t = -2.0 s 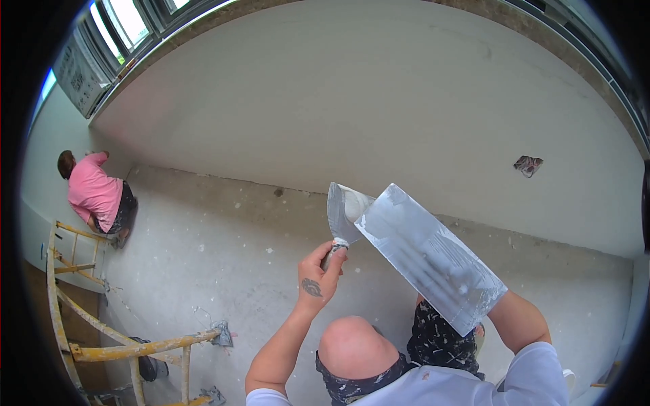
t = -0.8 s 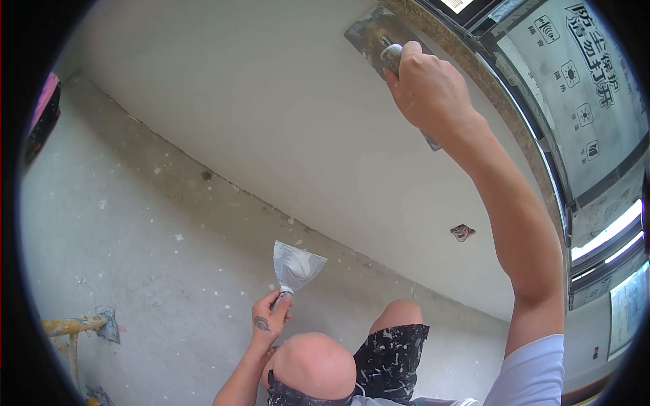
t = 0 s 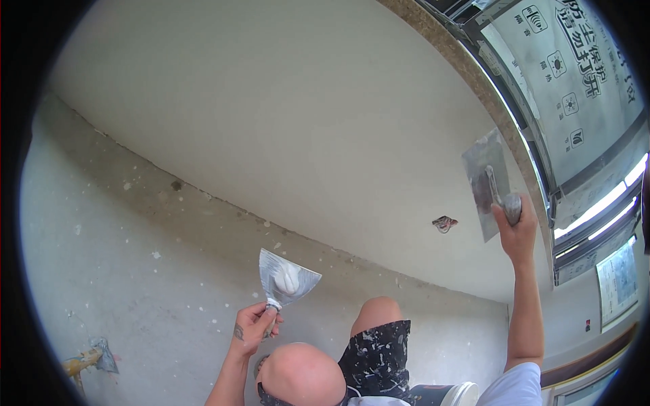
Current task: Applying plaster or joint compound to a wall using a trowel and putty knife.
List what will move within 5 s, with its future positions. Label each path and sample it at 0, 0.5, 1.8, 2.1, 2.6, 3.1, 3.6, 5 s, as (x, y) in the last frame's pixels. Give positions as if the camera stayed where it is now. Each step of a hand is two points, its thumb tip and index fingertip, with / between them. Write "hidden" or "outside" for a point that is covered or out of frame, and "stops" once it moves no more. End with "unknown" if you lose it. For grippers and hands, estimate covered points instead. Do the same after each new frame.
rectangular steel plastering trowel: (490, 186) (409, 285) (449, 143) (442, 110) (440, 108) (387, 96) (395, 59) (419, 295)
wide metal putty knife: (284, 284) (322, 276) (310, 280) (312, 283) (309, 280) (308, 276) (305, 276) (425, 253)
left hand: (271, 311)/(278, 311) (301, 305)/(309, 310) (300, 309)/(297, 303) (299, 309)/(299, 305) (296, 306)/(298, 304) (299, 304)/(301, 300) (295, 303)/(300, 304) (409, 274)/(406, 270)
right hand: (497, 206)/(508, 202) (423, 277)/(422, 278) (453, 173)/(472, 171) (443, 136)/(465, 139) (446, 133)/(465, 132) (392, 124)/(419, 119) (383, 79)/(408, 75) (420, 291)/(411, 287)

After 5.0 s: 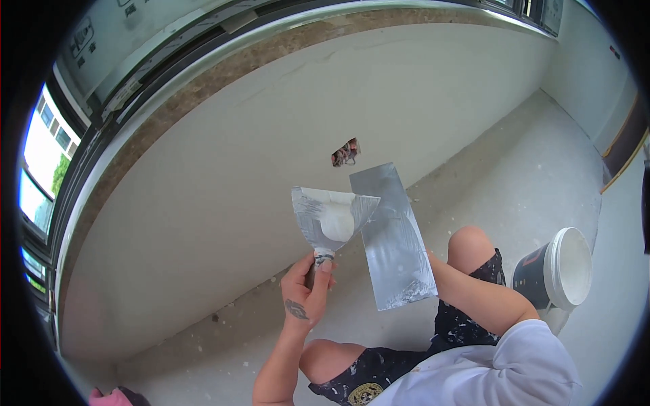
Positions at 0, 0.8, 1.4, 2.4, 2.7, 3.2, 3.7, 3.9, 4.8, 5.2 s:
rectangular steel plastering trowel: (394, 239) (441, 196) (432, 210) (421, 190) (417, 188) (430, 223) (430, 230) (432, 232) (485, 59) (443, 52)
wide metal putty knife: (330, 223) (411, 214) (390, 195) (321, 209) (306, 224) (325, 192) (350, 202) (351, 189) (343, 233) (343, 237)
left hand: (327, 264)/(329, 257) (395, 224)/(398, 228) (387, 209)/(391, 221) (327, 234)/(339, 230) (316, 247)/(326, 244) (344, 225)/(345, 222) (340, 220)/(335, 206) (340, 213)/(335, 199) (351, 258)/(351, 261) (351, 261)/(352, 261)
right hand: (392, 233)/(378, 241) (446, 195)/(434, 192) (432, 193)/(439, 200) (432, 188)/(418, 190) (428, 186)/(419, 192) (438, 204)/(419, 218) (439, 216)/(417, 232) (442, 218)/(420, 229) (501, 52)/(495, 56) (466, 45)/(455, 52)

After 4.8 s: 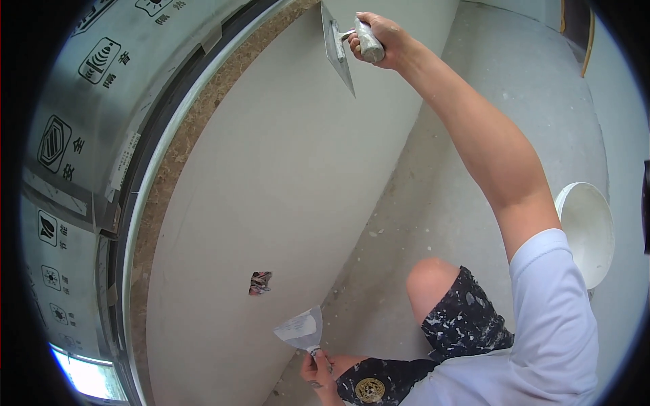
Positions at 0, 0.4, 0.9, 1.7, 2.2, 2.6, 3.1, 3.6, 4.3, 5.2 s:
rectangular steel plastering trowel: (341, 47) (262, 117) (286, 267) (353, 288) (358, 272) (338, 300) (356, 305) (363, 336) (317, 210) (195, 267)
wide metal putty knife: (304, 333) (307, 334) (302, 333) (327, 299) (285, 320) (340, 324) (260, 331) (288, 335) (296, 333) (291, 351)
left hand: (319, 352)/(321, 351) (321, 353)/(324, 349) (310, 353)/(317, 345) (311, 319)/(300, 315) (303, 342)/(300, 334) (334, 348)/(345, 346) (280, 350)/(283, 346) (284, 346)/(273, 339) (313, 347)/(313, 348) (311, 357)/(311, 355)
right hand: (357, 17)/(352, 31) (280, 77)/(279, 96) (303, 231)/(307, 259) (356, 270)/(349, 282) (350, 258)/(342, 257) (343, 298)/(344, 281) (354, 304)/(348, 305) (361, 340)/(351, 340) (339, 181)/(332, 196) (198, 266)/(203, 278)

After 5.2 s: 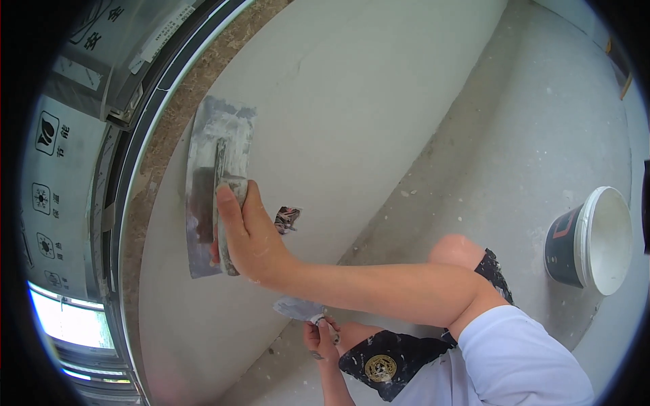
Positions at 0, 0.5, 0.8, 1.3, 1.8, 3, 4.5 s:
rectangular steel plastering trowel: (218, 185) (293, 297) (366, 172) (415, 3) (283, 118) (176, 328) (329, 351)
wide metal putty knife: (303, 310) (310, 323) (254, 313) (257, 332) (260, 348) outside (254, 345)
left hand: (323, 320)/(323, 318) (312, 341)/(326, 331) (276, 333)/(296, 321) (276, 348)/(285, 340) (270, 368)/(279, 356) outside (272, 365)/(271, 362)
right hand: (224, 182)/(225, 203) (328, 277)/(335, 286) (389, 163)/(397, 160) (416, 6)/(422, 12) (304, 127)/(322, 127) (185, 335)/(188, 323) (316, 343)/(319, 342)

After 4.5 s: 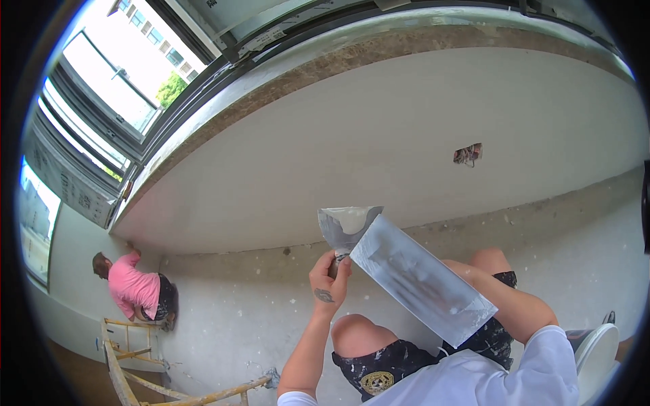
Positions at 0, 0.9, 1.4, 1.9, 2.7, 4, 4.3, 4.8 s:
rectangular steel plastering trowel: (422, 279) (519, 170) (545, 100) (411, 100) (480, 250) (512, 121) (494, 104) (391, 152)
wide metal putty knife: (345, 229) (348, 228) (348, 229) (327, 231) (366, 212) (364, 222) (358, 225) (307, 248)
left hand: (346, 260)/(345, 257) (348, 255)/(346, 251) (349, 257)/(348, 256) (334, 260)/(337, 260) (365, 245)/(370, 247) (363, 250)/(360, 248) (355, 254)/(353, 253) (308, 273)/(318, 271)
right hand: (426, 264)/(412, 267) (552, 162)/(533, 174) (585, 105)/(566, 105) (423, 101)/(415, 115) (493, 237)/(474, 241) (557, 131)/(530, 128) (541, 109)/(505, 103) (404, 170)/(390, 178)

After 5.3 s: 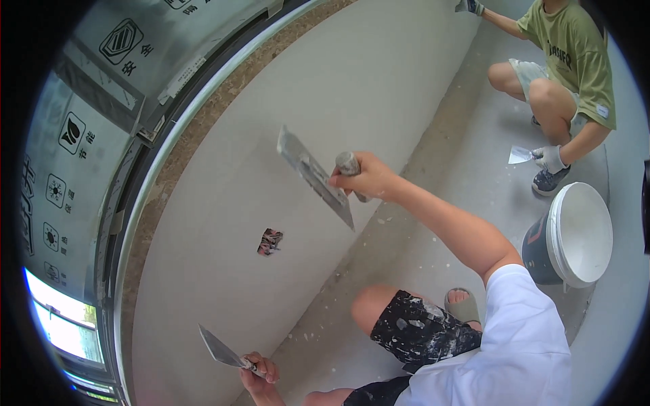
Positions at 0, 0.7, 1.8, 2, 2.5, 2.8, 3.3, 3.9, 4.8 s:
rectangular steel plastering trowel: (319, 178) (273, 131) (285, 365) (295, 330) (312, 356) (252, 351) (167, 317) (203, 212) (252, 363)
wide metal putty knife: (223, 351) (245, 374) (283, 374) (264, 372) (257, 376) (277, 362) (288, 357) (291, 354) (269, 393)
left hand: (240, 366)/(254, 362) (256, 387)/(266, 379) (290, 394)/(301, 391) (279, 392)/(286, 389) (264, 391)/(254, 389) (290, 380)/(289, 377) (301, 377)/(302, 371) (303, 373)/(309, 370) (274, 394)/(278, 387)
right hand: (332, 182)/(340, 180) (290, 134)/(304, 137) (281, 354)/(284, 346) (279, 323)/(290, 328) (293, 337)/(300, 346) (246, 344)/(256, 339) (186, 313)/(176, 320) (233, 205)/(211, 200) (248, 363)/(240, 355)

